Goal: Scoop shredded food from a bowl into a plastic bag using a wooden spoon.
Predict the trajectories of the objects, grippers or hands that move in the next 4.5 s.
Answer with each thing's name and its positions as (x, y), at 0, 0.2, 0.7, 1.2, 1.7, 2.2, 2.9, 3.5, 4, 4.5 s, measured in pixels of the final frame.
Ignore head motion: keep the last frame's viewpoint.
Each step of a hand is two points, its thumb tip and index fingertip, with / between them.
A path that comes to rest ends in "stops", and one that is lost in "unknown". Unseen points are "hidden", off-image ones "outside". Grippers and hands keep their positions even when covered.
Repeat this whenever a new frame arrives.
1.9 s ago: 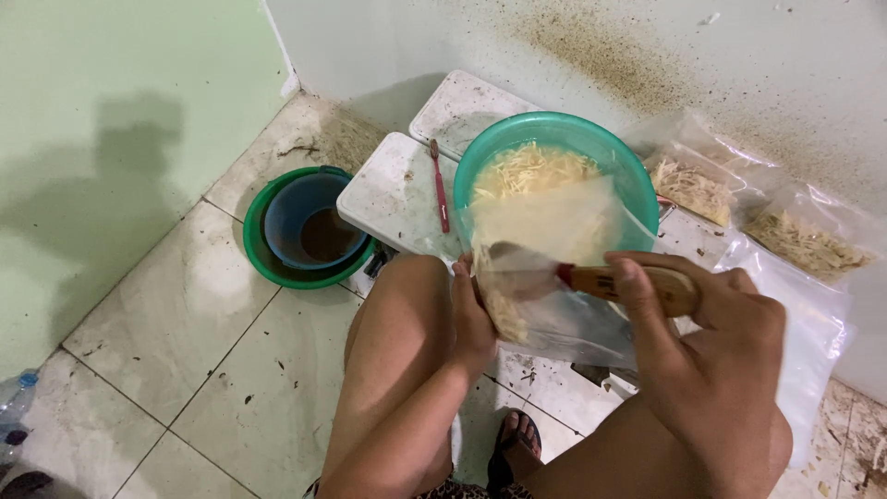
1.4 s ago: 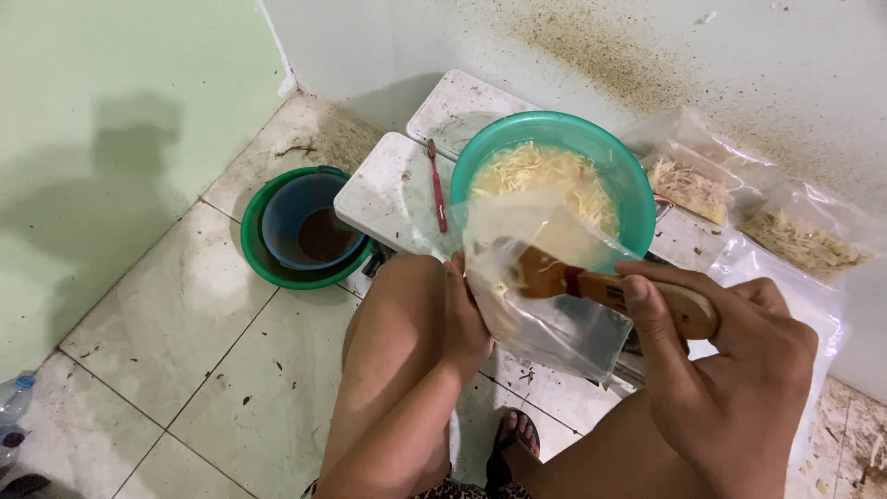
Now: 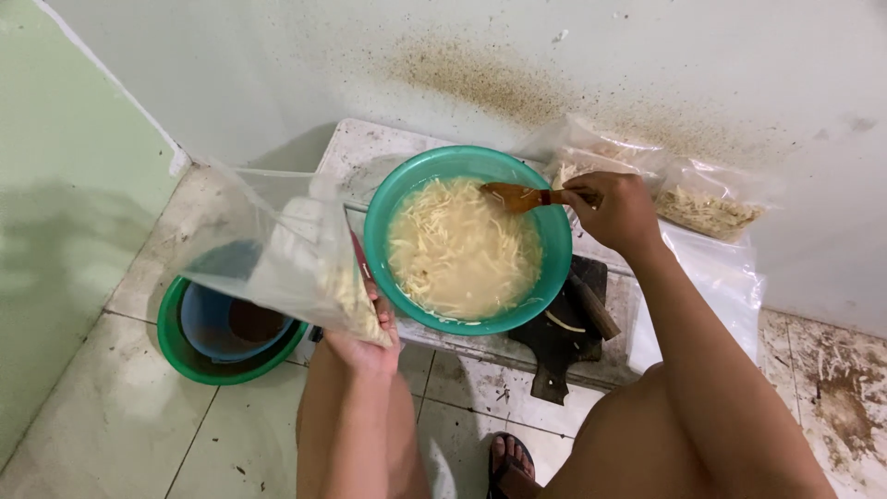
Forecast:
wooden spoon: (543, 197) (544, 200) (544, 201) (539, 185) (507, 220) (508, 266) (539, 242) (519, 236) (507, 253) (524, 245)
clear plastic bag: (288, 252) (284, 267) (282, 260) (305, 256) (298, 253) (300, 246) (296, 248) (298, 248) (306, 243) (310, 233)
left hand: (312, 300)/(348, 278) (308, 315)/(341, 287) (316, 316)/(352, 292) (331, 306)/(358, 291) (329, 304)/(354, 289) (327, 298)/(352, 287) (329, 303)/(351, 289) (329, 300)/(352, 288) (330, 300)/(356, 290) (339, 297)/(361, 282)
right hand: (567, 195)/(567, 187) (561, 200)/(563, 190) (555, 208)/(564, 200) (554, 190)/(561, 188) (523, 224)/(533, 219) (525, 272)/(531, 259) (560, 240)/(565, 230) (532, 232)/(545, 229) (516, 252)/(529, 242) (545, 242)/(551, 236)

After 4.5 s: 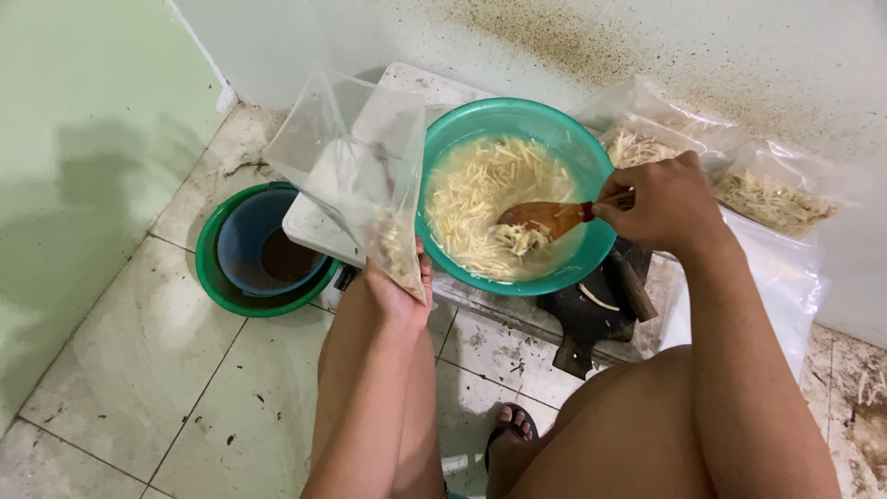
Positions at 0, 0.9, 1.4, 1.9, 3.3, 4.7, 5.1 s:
wooden spoon: (579, 212) (572, 219) (548, 223) (560, 207) (573, 207) stops
left hand: (378, 243)/(402, 231) (378, 246)/(401, 233) (367, 242)/(402, 238) (368, 244)/(398, 238) (356, 225)/(395, 228) (366, 232)/(399, 218) (365, 237)/(397, 227)
right hand: (603, 211)/(610, 206) (596, 214)/(602, 210) (561, 218)/(572, 218) (583, 207)/(589, 201) (492, 252)/(508, 245) (627, 303)/(626, 291) (605, 288)/(613, 275)

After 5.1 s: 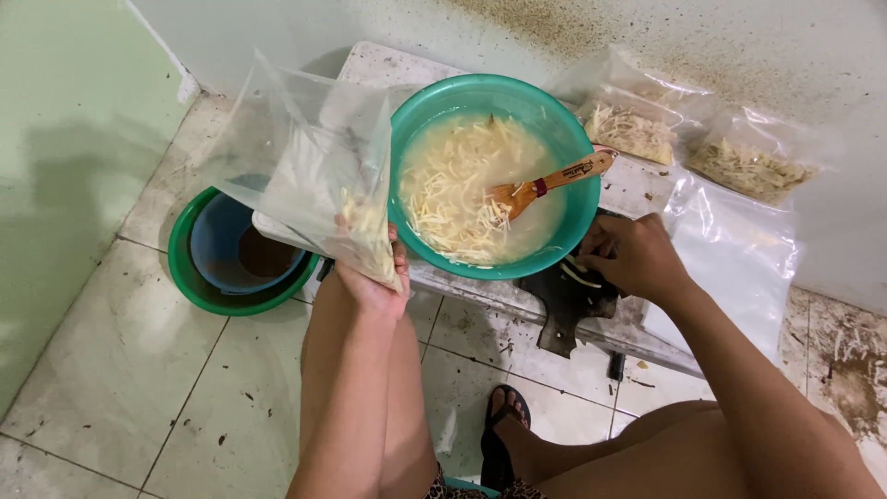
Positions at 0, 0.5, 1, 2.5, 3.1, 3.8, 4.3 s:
wooden spoon: (543, 186) (543, 186) (520, 187) (530, 191) (526, 201) (537, 192) (551, 197)
clear plastic bag: (313, 166) (330, 166) (330, 170) stops
left hand: (336, 228)/(369, 215) (336, 231)/(373, 221) (327, 218)/(353, 197) (332, 220)/(360, 198) (323, 216)/(353, 194) stops
right hand: (584, 263)/(592, 249) (610, 209)/(621, 188) (536, 193)/(523, 160) (555, 188)/(565, 187) (546, 198)/(547, 197) (559, 191)/(562, 186) (576, 195)/(572, 188)

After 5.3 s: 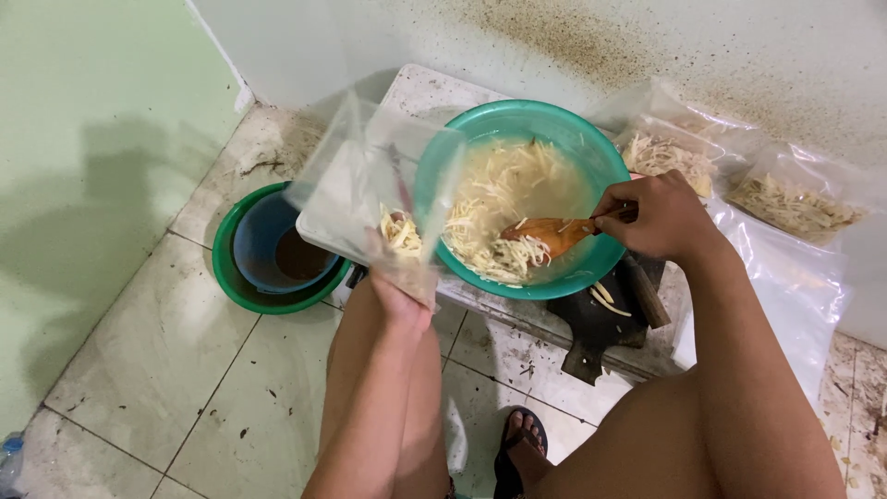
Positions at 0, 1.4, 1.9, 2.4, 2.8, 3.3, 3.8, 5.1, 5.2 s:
wooden spoon: (585, 227) (583, 214) (584, 211) (592, 199) (616, 192) (681, 161) (674, 156) (428, 206) (417, 225)
clear plastic bag: (380, 191) (443, 196) (446, 196) (431, 187) (459, 194) (471, 193) (487, 208) (459, 193) (464, 194)
clump of shredded food: (521, 252) (520, 242) (524, 238) (528, 215) (540, 198) (599, 147) (566, 162) (384, 230) (421, 241)
left hand: (376, 247)/(397, 259) (381, 233)/(382, 215) (377, 225)/(391, 211) (367, 221)/(373, 200) (376, 223)/(383, 202) (374, 223)/(379, 197) (388, 236)/(391, 213) stops
right hand: (598, 221)/(604, 222) (595, 215)/(600, 209) (603, 208)/(606, 203) (615, 197)/(615, 192) (637, 188)/(636, 182) (714, 164)/(706, 162) (716, 162)/(707, 151) (466, 205)/(467, 167) (462, 211)/(460, 182)

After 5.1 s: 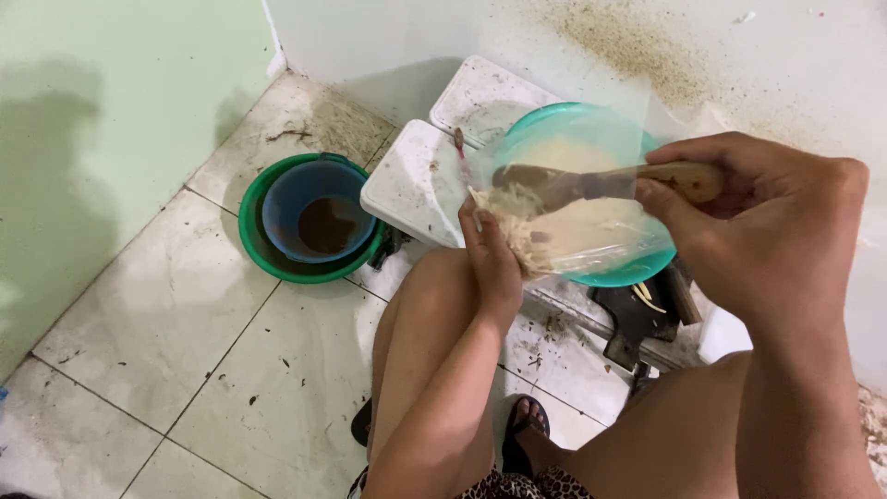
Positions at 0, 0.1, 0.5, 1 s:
wooden spoon: (603, 184) (588, 200) (645, 179) (645, 205)
clear plastic bag: (561, 187) (564, 189) (578, 192) (580, 207)
clump of shredded food: (510, 208) (513, 228) (516, 232) (523, 243)
right hand: (643, 187)/(660, 154) (639, 192)/(649, 166) (699, 182)/(727, 145) (716, 198)/(737, 167)

